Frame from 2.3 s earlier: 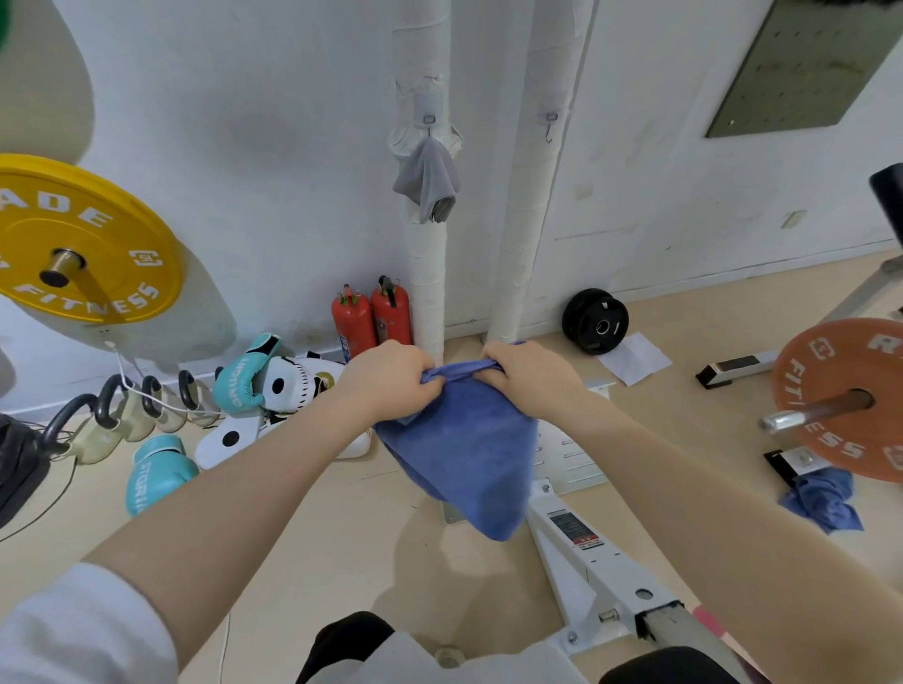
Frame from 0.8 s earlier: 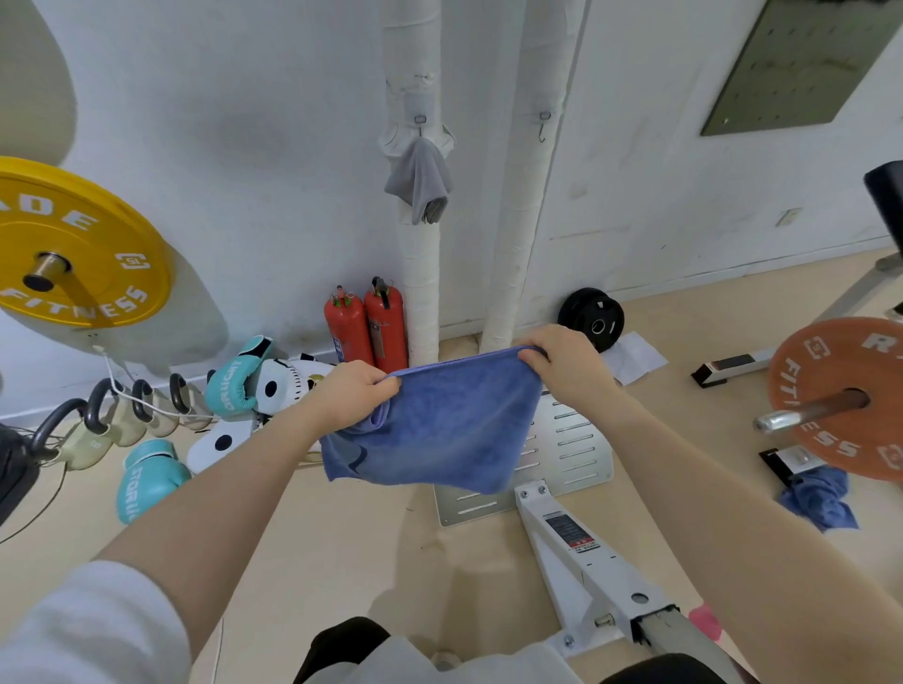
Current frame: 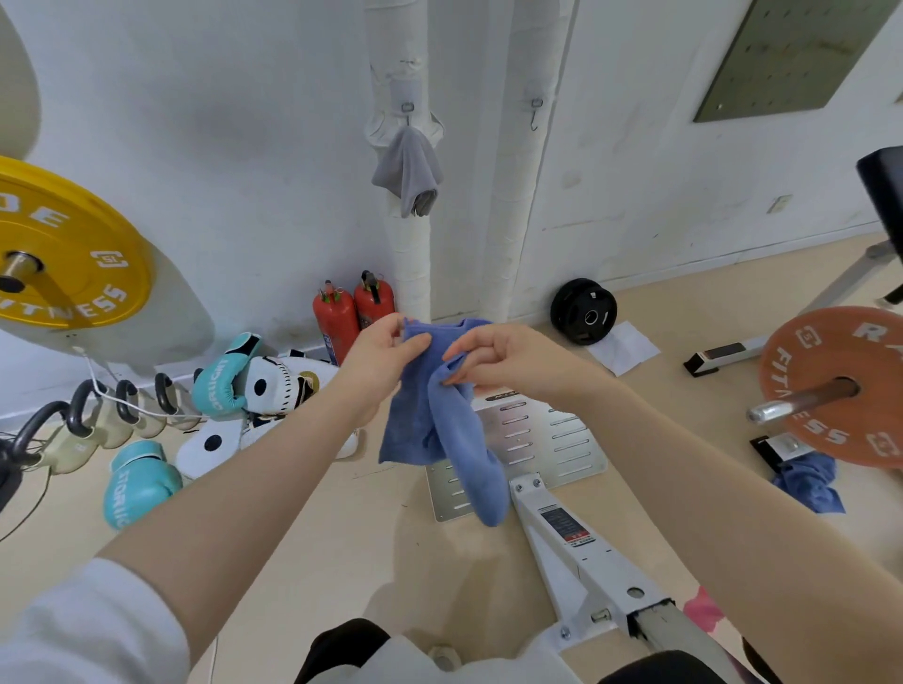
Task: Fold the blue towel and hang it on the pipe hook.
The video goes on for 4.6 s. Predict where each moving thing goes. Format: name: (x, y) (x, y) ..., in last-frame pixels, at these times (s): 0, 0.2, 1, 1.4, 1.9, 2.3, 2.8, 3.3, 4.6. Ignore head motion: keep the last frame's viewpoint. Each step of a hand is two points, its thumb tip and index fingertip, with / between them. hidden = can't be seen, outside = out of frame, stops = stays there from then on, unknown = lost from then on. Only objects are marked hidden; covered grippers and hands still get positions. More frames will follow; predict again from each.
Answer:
blue towel: (444, 409) (444, 403) (457, 414) (415, 401) (454, 385) (474, 412) (464, 379) (441, 361) (411, 244)
left hand: (425, 335)/(427, 335) (453, 333)/(448, 331) (440, 307)/(473, 325) (412, 323)/(432, 316) (406, 331)/(424, 316) (416, 357)/(443, 347) (490, 285)/(480, 308) (409, 232)/(419, 251) (403, 206)/(417, 210)
right hand: (460, 380)/(446, 369) (445, 348)/(435, 342) (439, 319)/(471, 320) (488, 375)/(525, 358) (510, 326)/(515, 289) (499, 313)/(493, 307) (491, 315)/(478, 325) (517, 387)/(491, 376) (428, 207)/(425, 206)

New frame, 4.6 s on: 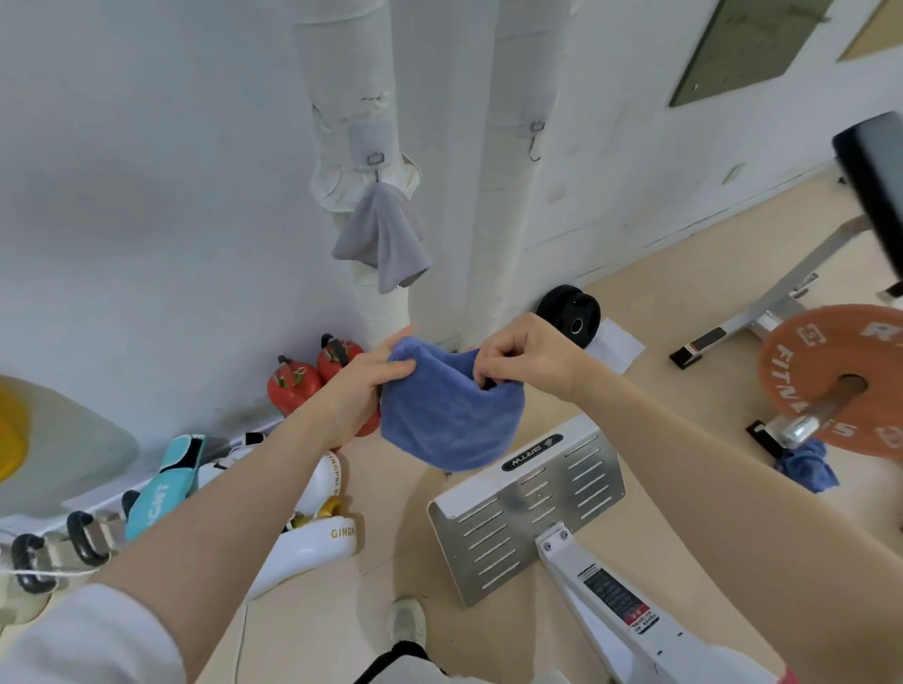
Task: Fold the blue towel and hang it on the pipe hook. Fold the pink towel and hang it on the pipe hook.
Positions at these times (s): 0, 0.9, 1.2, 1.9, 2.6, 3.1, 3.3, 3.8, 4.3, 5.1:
blue towel: (449, 409) (482, 322) (530, 313) (555, 244) (536, 211) (523, 204) stops
left hand: (430, 359)/(448, 353) (448, 270)/(461, 272) (485, 274)/(478, 262) (547, 198)/(555, 187) (519, 168)/(521, 180) (509, 236)/(499, 239) (540, 300)/(544, 301) (656, 528)/(667, 536) outside outside
right hand: (483, 374)/(488, 388) (533, 300)/(555, 298) (561, 260)/(568, 258) (569, 203)/(553, 196) (544, 164)/(539, 172) (563, 245)/(569, 238) (585, 310)/(587, 310) (700, 597)/(682, 603) outside outside

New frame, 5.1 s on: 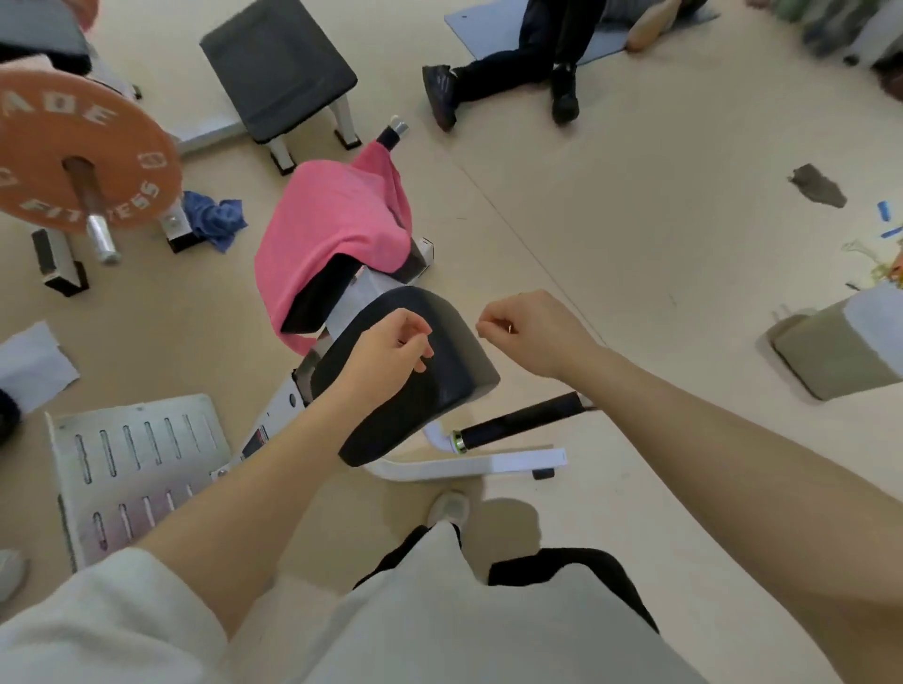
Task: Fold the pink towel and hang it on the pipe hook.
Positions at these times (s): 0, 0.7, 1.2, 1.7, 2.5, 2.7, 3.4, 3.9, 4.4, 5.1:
pink towel: (387, 172) (387, 172) (387, 172) (387, 172) (387, 172) (362, 180) outside (434, 18) (437, 54) (465, 17)
left hand: (422, 335)/(432, 335) (538, 261)/(535, 253) (449, 186)/(443, 178) (355, 128)/(354, 115) (364, 140)/(356, 134) (367, 135)/(359, 116) outside outside (403, 60)/(411, 36) outside
right hand: (481, 317)/(486, 337) (598, 191)/(600, 211) (489, 104)/(498, 119) (373, 100)/(359, 117) (363, 150)/(365, 162) (366, 148)/(368, 159) outside outside outside outside

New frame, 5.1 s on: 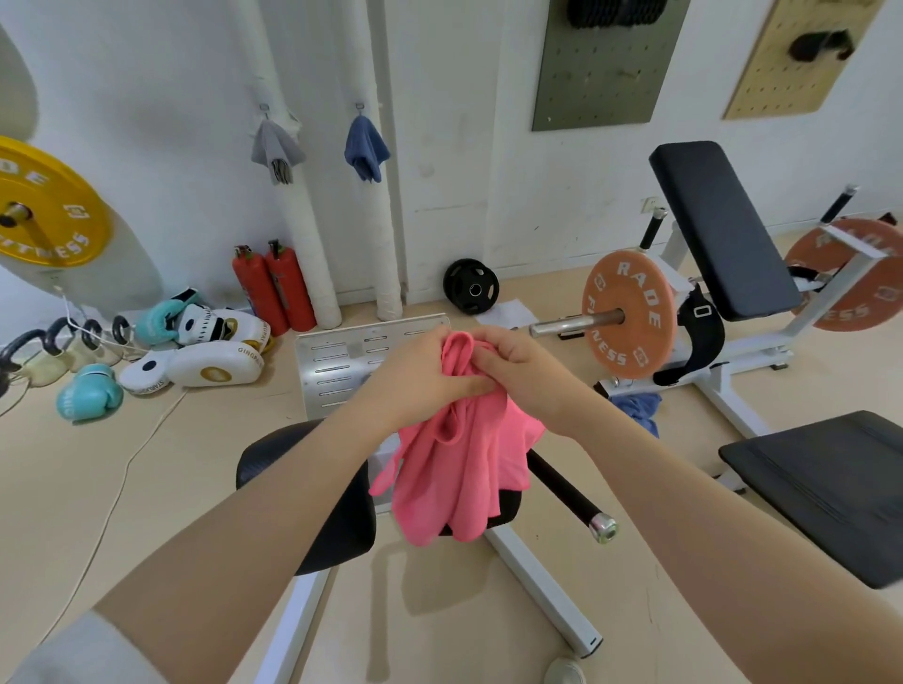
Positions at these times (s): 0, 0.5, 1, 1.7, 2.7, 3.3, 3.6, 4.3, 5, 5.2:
pink towel: (451, 444) (486, 387) (486, 374) (471, 395) (436, 432) (418, 391) (432, 406) (415, 409) (406, 413) (410, 403)
left hand: (506, 383)/(492, 357) (461, 289)/(467, 293) (414, 277)/(426, 293) (457, 290)/(477, 300) (419, 310)/(444, 325) (308, 317)/(324, 319) (302, 319)/(319, 322) (271, 325)/(285, 330) (273, 334)/(285, 335) (278, 331)/(292, 334)
right hand: (463, 349)/(441, 344) (518, 326)/(519, 341) (537, 294)/(534, 285) (477, 312)/(486, 315) (445, 360)/(464, 387) (528, 353)/(520, 361) (545, 338)/(516, 339) (498, 359)/(491, 363) (503, 385)/(481, 376) (503, 356)/(474, 349)

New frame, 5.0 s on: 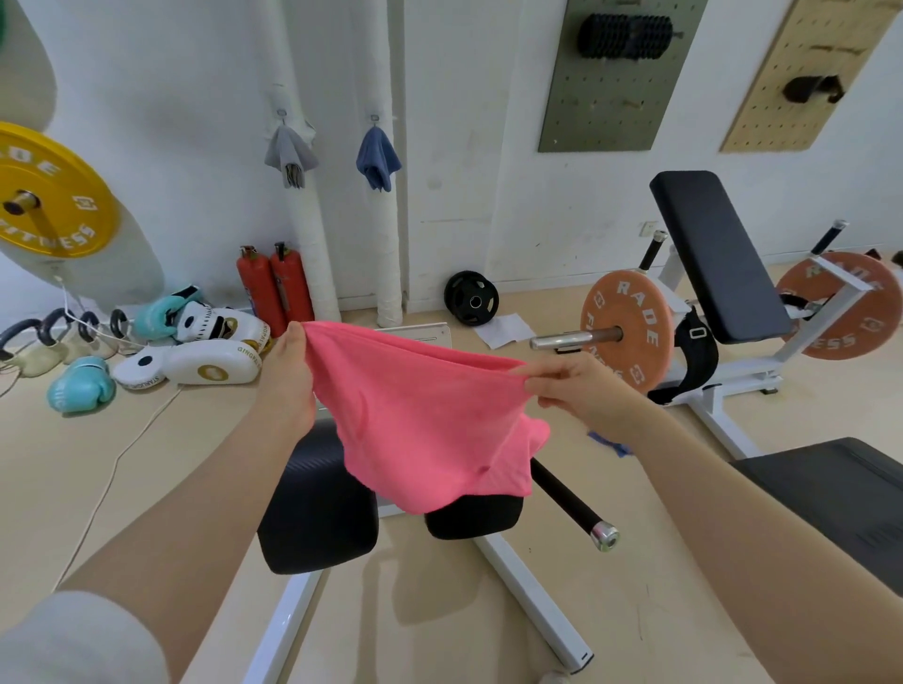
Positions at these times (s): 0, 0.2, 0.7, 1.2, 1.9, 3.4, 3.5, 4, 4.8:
pink towel: (420, 412) (425, 402) (436, 412) (457, 381) (460, 416) (468, 411) (462, 413) (468, 423) (467, 438)
left hand: (298, 327)/(308, 329) (304, 324)/(314, 329) (343, 317)/(370, 329) (364, 307)/(389, 315) (375, 322)/(397, 330) (424, 300)/(447, 314) (418, 300)/(445, 312) (456, 326)/(455, 347) (517, 381)/(520, 387)
right hand: (522, 386)/(502, 377) (524, 357)/(498, 349) (583, 383)/(581, 382) (589, 359)/(576, 353) (597, 370)/(579, 375) (521, 427)/(489, 404) (523, 447)/(486, 426) (521, 404)/(513, 415) (544, 349)/(524, 365)

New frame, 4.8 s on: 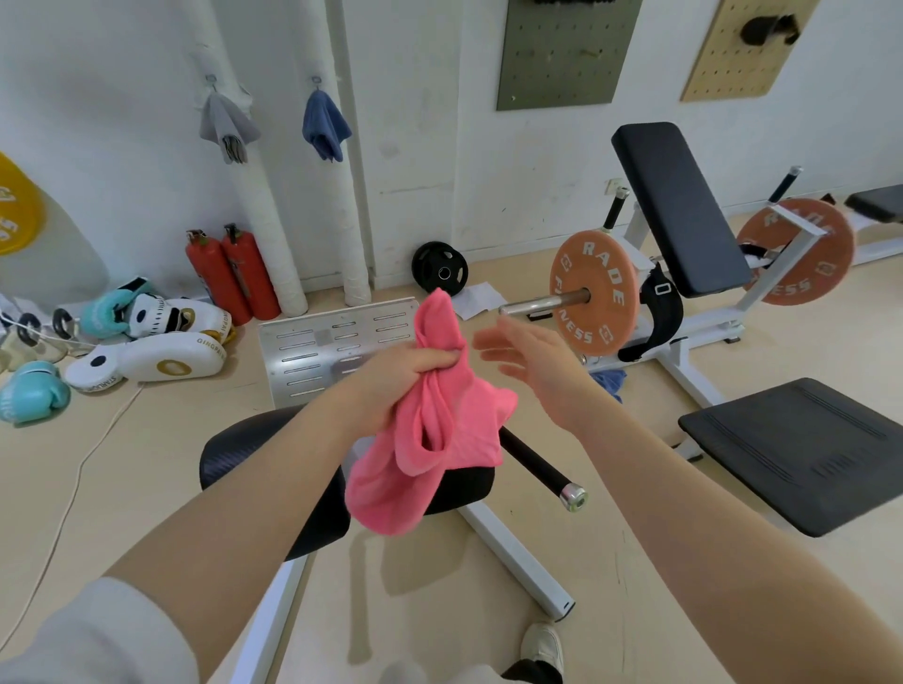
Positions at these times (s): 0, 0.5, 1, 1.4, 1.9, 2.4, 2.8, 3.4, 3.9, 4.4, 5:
pink towel: (416, 420) (466, 419) (545, 366) (617, 334) (676, 335) (670, 317) (654, 325) (753, 296) (799, 242) (697, 209) (594, 162)
left hand: (465, 357)/(468, 363) (450, 311)/(451, 344) (469, 324)/(488, 321) (566, 271)/(574, 269) (672, 271)/(689, 270) (684, 266)/(702, 259) (672, 257)/(697, 252) (703, 233)/(714, 239) (758, 187)/(781, 176) (645, 162)/(681, 169) (573, 134)/(589, 136)
right hand: (491, 322)/(473, 340) (540, 298)/(534, 313) (660, 265)/(647, 273) (693, 261)/(685, 276) (669, 282)/(682, 285) (681, 279)/(656, 270) (690, 304)/(684, 308) (778, 247)/(793, 245) (826, 200)/(817, 196) (704, 146)/(685, 159) (617, 111)/(588, 138)

